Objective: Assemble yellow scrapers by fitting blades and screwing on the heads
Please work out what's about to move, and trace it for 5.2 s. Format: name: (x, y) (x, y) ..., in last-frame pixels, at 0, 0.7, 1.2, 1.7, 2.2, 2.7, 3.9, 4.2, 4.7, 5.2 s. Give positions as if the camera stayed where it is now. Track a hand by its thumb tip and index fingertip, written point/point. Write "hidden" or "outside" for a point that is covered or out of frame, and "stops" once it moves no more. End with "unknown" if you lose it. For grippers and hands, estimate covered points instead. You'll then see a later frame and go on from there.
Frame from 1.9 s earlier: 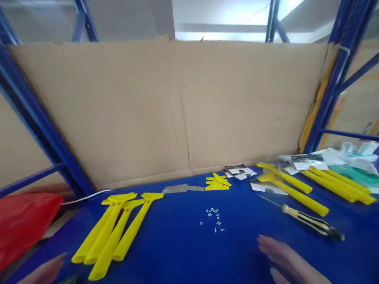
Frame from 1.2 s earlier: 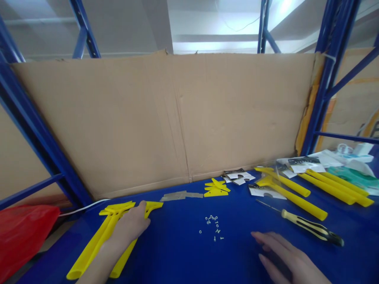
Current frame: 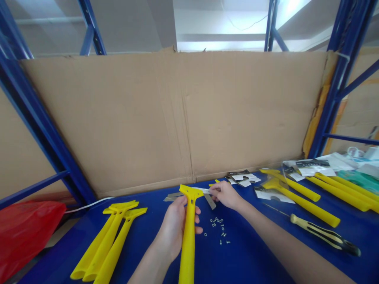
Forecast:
yellow scraper handle: (189, 235) (188, 237) (197, 241) (198, 243) (209, 239) (216, 240) (242, 221) (242, 223) (235, 230) (228, 238)
metal scraper blade: (202, 190) (210, 179) (194, 193) (196, 197) (197, 196) (201, 194) (236, 174) (234, 176) (219, 187) (220, 194)
yellow scraper head plate: hidden hidden hidden hidden hidden hidden (216, 191) (217, 192) (188, 194) (212, 200)
left hand: (188, 197)/(195, 201) (202, 208)/(195, 202) (204, 198)/(206, 205) (203, 197)/(205, 208) (198, 198)/(201, 198) (199, 198)/(200, 198) (217, 193)/(214, 193) (214, 194)/(211, 194) (192, 175)/(187, 172) (221, 189)/(219, 180)
right hand: (210, 190)/(207, 196) (220, 185)/(217, 182) (208, 201)/(200, 194) (203, 202)/(206, 209) (207, 196)/(208, 202) (207, 195)/(207, 205) (233, 179)/(230, 187) (228, 180)/(226, 189) (215, 190)/(215, 203) (208, 204)/(207, 216)

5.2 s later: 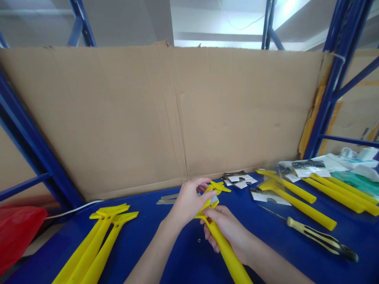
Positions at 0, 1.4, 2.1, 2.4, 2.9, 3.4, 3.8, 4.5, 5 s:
metal scraper blade: (214, 200) (204, 200) (205, 197) (205, 195) (205, 193) (207, 193) (206, 193) (201, 200) (204, 198)
left hand: (216, 192)/(214, 182) (203, 203)/(206, 195) (201, 241)/(202, 238) (197, 222)/(195, 223) (196, 198)/(190, 199) (198, 199)/(197, 196) (194, 198)/(194, 194) (190, 201)/(189, 206) (195, 201)/(186, 207)
right hand: (202, 207)/(201, 220) (202, 204)/(200, 215) (210, 197)/(208, 208) (210, 197)/(209, 207) (207, 200)/(206, 209) (207, 200)/(207, 209) (205, 203)/(207, 209) (200, 209)/(201, 215) (202, 208)/(202, 214)

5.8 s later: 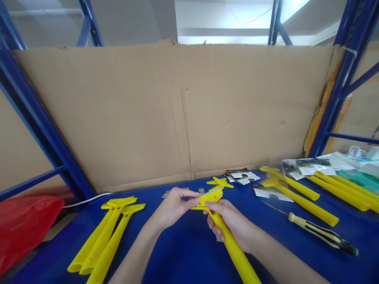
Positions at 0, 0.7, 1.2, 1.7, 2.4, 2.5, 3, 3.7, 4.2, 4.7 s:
metal scraper blade: (209, 192) (208, 193) (207, 193) (206, 193) (203, 197) (202, 198) (202, 198) (203, 197) (199, 203) (199, 203)
yellow scraper head plate: (208, 200) (207, 200) (207, 200) (207, 199) (203, 203) (203, 204) (203, 204) (204, 204) (200, 209) (200, 210)
left hand: (202, 201)/(206, 197) (202, 203)/(204, 199) (178, 187)/(181, 196) (189, 201)/(190, 194) (197, 200)/(197, 198) (197, 202)/(197, 201) (195, 204)/(197, 201) (199, 207)/(198, 201) (204, 196)/(203, 201) (205, 199)/(202, 203)
right hand: (206, 202)/(205, 210) (205, 203)/(206, 209) (206, 201)/(207, 208) (206, 201)/(206, 209) (204, 204)/(204, 213) (203, 204)/(203, 213) (204, 204)/(203, 214) (206, 199)/(205, 212) (202, 205)/(201, 219) (201, 205)/(201, 221)

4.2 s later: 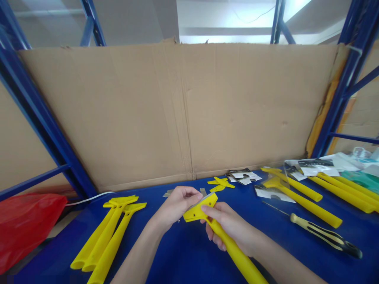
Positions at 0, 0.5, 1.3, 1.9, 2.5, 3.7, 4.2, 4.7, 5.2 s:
yellow scraper handle: (227, 241) (228, 243) (231, 239) (233, 238) (231, 238) (230, 236) (229, 238) (230, 234) (225, 233)
metal scraper blade: (200, 202) (200, 203) (205, 193) (202, 193) (204, 192) (207, 191) (204, 195) (208, 190) (214, 186)
yellow scraper head plate: (201, 208) (201, 209) (205, 200) (205, 199) (206, 198) (209, 197) (207, 200) (210, 195) (215, 191)
left hand: (205, 196)/(204, 200) (206, 198)/(203, 202) (194, 197)/(201, 194) (191, 207)/(200, 193) (199, 204)/(202, 197) (199, 201)/(197, 201) (201, 207)/(200, 194) (206, 197)/(202, 189) (206, 190)/(202, 189)
right hand: (203, 204)/(202, 219) (201, 205)/(202, 220) (206, 196)/(205, 210) (207, 194)/(206, 211) (205, 198)/(207, 206) (207, 198)/(207, 205) (206, 203)/(206, 209) (207, 196)/(209, 204) (208, 191)/(209, 201)

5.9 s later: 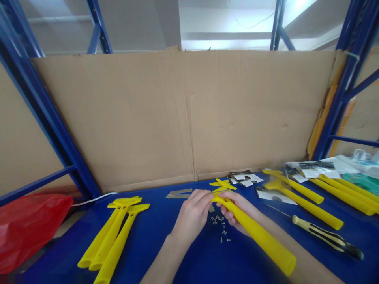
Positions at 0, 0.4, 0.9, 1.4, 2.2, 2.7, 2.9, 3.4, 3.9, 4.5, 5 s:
yellow scraper handle: (250, 226) (195, 174) (195, 178) (196, 178) (197, 180) (200, 177) (200, 177) (201, 178) (200, 177) (201, 177) (192, 177)
metal scraper blade: (212, 190) (210, 191) (206, 196) (207, 197) (213, 197) hidden hidden hidden hidden hidden (207, 193)
small metal screw: hidden hidden hidden (221, 227) (213, 217) (206, 205) hidden hidden hidden hidden hidden
left hand: (211, 201)/(218, 197) (205, 194)/(203, 194) (201, 196)/(203, 197) (202, 199)/(204, 197) (209, 205)/(207, 199) (214, 208)/(208, 202) (214, 209)/(208, 202) (214, 208)/(209, 202) (214, 208)/(209, 202) (215, 207)/(209, 202) (202, 202)/(201, 196)
right hand: (219, 190)/(217, 202) (219, 199)/(218, 205) (227, 232)/(222, 236) (228, 227)/(219, 229) (214, 218)/(213, 219) (207, 202)/(203, 208) (207, 204)/(203, 212) (208, 201)/(204, 204) (207, 202)/(202, 207) (209, 200)/(210, 195) (262, 204)/(259, 195)

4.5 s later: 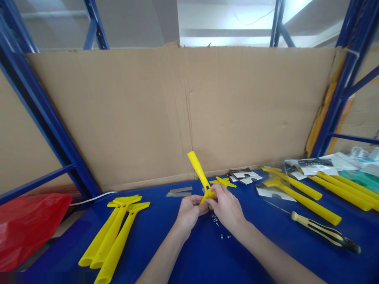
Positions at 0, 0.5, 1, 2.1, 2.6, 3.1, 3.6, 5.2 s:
yellow scraper handle: (201, 175) (192, 175) (189, 172) (194, 172) (195, 172) (189, 172) (188, 170) hidden
black and cream screwdriver: (314, 226) (314, 226) hidden (227, 205) (227, 205) (218, 200) (218, 198) (220, 196)
left hand: (215, 205)/(209, 200) (202, 199)/(201, 194) (198, 197)/(197, 191) (201, 197)/(200, 193) (201, 197)/(200, 193) (197, 192)/(193, 192) (194, 194)/(192, 192) unknown
right hand: (208, 198)/(209, 193) (261, 201)/(259, 192) unknown

